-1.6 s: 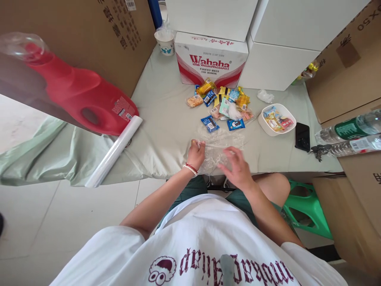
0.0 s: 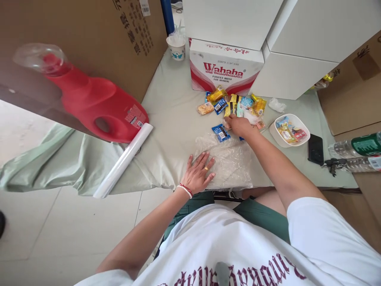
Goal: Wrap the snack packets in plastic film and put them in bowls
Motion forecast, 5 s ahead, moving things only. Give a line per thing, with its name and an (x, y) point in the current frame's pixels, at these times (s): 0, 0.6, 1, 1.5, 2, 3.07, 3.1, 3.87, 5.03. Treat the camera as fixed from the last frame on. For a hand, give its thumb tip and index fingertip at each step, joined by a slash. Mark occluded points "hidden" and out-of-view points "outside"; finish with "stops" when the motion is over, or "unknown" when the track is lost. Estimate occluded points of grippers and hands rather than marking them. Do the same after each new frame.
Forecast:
clear plastic film sheet: (225, 161) (222, 164) (221, 166) (217, 172) (219, 170) (222, 164) (222, 164) (235, 165) (279, 132)
pale orange snack packet: (227, 124) (220, 158) (220, 161) (221, 164) (220, 164) (220, 165) (220, 165) (233, 166) (278, 133)
left hand: (213, 174)/(215, 158) (213, 174)/(213, 158) (207, 142)/(198, 127) (200, 169)/(208, 172) (205, 169)/(207, 170) (201, 154)/(203, 156) (201, 154)/(203, 157) (228, 174)/(232, 167) (200, 172)/(203, 169)
right hand: (231, 127)/(225, 119) (225, 164)/(220, 155) (233, 145)/(234, 133) (235, 177)/(228, 174) (241, 179)/(234, 177) (225, 167)/(220, 162) (224, 166)/(220, 162) (243, 165)/(241, 163) unknown

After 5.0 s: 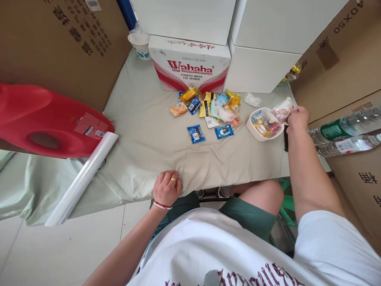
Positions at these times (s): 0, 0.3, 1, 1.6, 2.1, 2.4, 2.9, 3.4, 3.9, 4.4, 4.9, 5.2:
clear plastic film sheet: (255, 127) (263, 119) (267, 119) stops
pale orange snack packet: (255, 128) (263, 120) (267, 120) stops
clear plastic film sheet: (225, 114) (225, 114) (230, 112) (218, 175) (217, 184) (200, 174) (191, 183) (200, 176) (205, 182) (196, 184) (187, 186) (186, 186)
crumpled plastic film wad: hidden hidden hidden hidden hidden (216, 184) (212, 174) (203, 175) (214, 173) (207, 171) (215, 174) (212, 175)
left hand: (177, 178)/(181, 174) (176, 178)/(180, 175) (177, 178)/(181, 176) (225, 186)/(219, 157) (224, 194)/(219, 172) (208, 179)/(201, 170) (195, 169)/(196, 173) (209, 173)/(207, 176) (216, 185)/(211, 183) (201, 176)/(198, 176) (196, 182)/(194, 176) (186, 192)/(191, 178)

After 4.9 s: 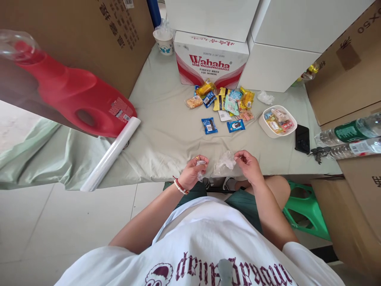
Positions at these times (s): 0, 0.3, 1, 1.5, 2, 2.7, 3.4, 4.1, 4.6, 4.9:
clear plastic film sheet: (201, 169) (199, 170) (208, 165) (215, 161) (221, 164) (213, 161) (214, 155) (215, 152) (217, 156) (218, 164)
crumpled plastic film wad: (227, 161) (223, 164) (267, 98) stops
left hand: (209, 167)/(207, 162) (200, 175)/(205, 163) (209, 156)/(207, 162) (209, 159)/(205, 160) (211, 153)/(209, 159) (195, 147)/(194, 154) (210, 148)/(207, 156) (198, 139)/(199, 151) (197, 148)/(204, 152) (208, 155)/(213, 155)
right hand: (234, 157)/(234, 157) (228, 158)/(226, 155) (211, 165)/(211, 163) (229, 159)/(227, 159) (231, 165)/(226, 163) (230, 163)/(230, 162) (232, 161)/(233, 162) (235, 155)/(233, 155) (238, 150)/(237, 151) (223, 153)/(223, 155)

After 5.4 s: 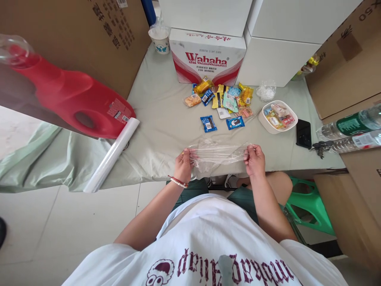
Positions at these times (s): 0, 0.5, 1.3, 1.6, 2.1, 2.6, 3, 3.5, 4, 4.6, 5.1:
clear plastic film sheet: (218, 154) (215, 151) (213, 153) (214, 154) (215, 154) (216, 157) (212, 151) (212, 149) (207, 154) (206, 157) (215, 158)
left hand: (187, 146)/(195, 151) (191, 147)/(198, 153) (190, 145)/(194, 151) (197, 148)/(196, 152) (201, 157)/(198, 152) (210, 151)/(207, 158) (197, 146)/(201, 154) (196, 147)/(201, 155) (186, 145)/(186, 152) (180, 146)/(182, 153) (206, 150)/(208, 144)
right hand: (249, 144)/(251, 148) (227, 153)/(226, 164) (228, 158)/(228, 161) (226, 158)/(226, 160) (225, 162)/(229, 160) (223, 161)/(222, 160) (230, 156)/(231, 155) (215, 160)/(218, 165) (237, 168)/(240, 172) (229, 146)/(229, 147) (231, 144)/(231, 145)

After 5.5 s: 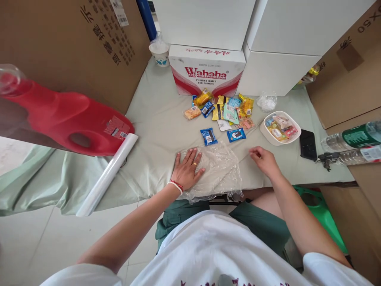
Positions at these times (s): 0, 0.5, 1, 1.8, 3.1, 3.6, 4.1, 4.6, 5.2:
clear plastic film sheet: (213, 170) (213, 171) (213, 174) (206, 179) hidden (211, 175) (206, 179) (211, 169) (217, 164)
blue snack packet: (236, 135) (229, 134) (213, 135) (213, 165) (209, 167) (238, 152) (208, 172) (207, 174) (212, 172)
blue snack packet with barcode: (208, 137) (208, 137) (212, 138) (207, 169) (206, 171) (233, 152) (199, 173) (203, 179) (209, 176)
left hand: (203, 169)/(202, 153) (205, 170)/(204, 155) (204, 170)/(203, 154) (189, 169)/(188, 155) unknown
right hand: (249, 153)/(247, 151) (228, 139)/(231, 135) (218, 140)/(218, 131) (217, 171)/(213, 157) (216, 171)/(208, 160) (234, 158)/(235, 146) (210, 175)/(207, 158) (211, 154)/(214, 153) (214, 143)/(216, 143)

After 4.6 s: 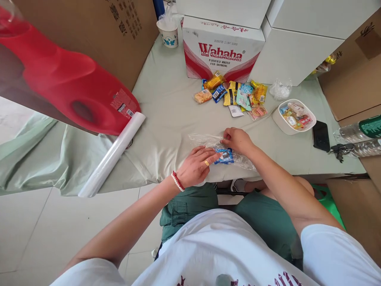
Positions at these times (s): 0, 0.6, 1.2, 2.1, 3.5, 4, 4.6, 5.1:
clear plastic film sheet: (223, 153) (229, 149) (231, 152) (225, 156) (226, 154) (220, 148) (215, 151) (220, 154)
left hand: (208, 163)/(225, 151) (221, 163)/(226, 153) (221, 164)/(226, 153) (200, 173)/(204, 167) (204, 167)/(202, 168) (182, 139)/(182, 137) (217, 167)/(226, 163) (210, 147)/(217, 146)
right hand: (222, 140)/(224, 138) (226, 127)/(228, 128) (236, 127)/(237, 117) (231, 162)/(223, 148) (248, 168)/(242, 162) (243, 142)/(242, 134) (227, 154)/(219, 153) (226, 161)/(216, 160)

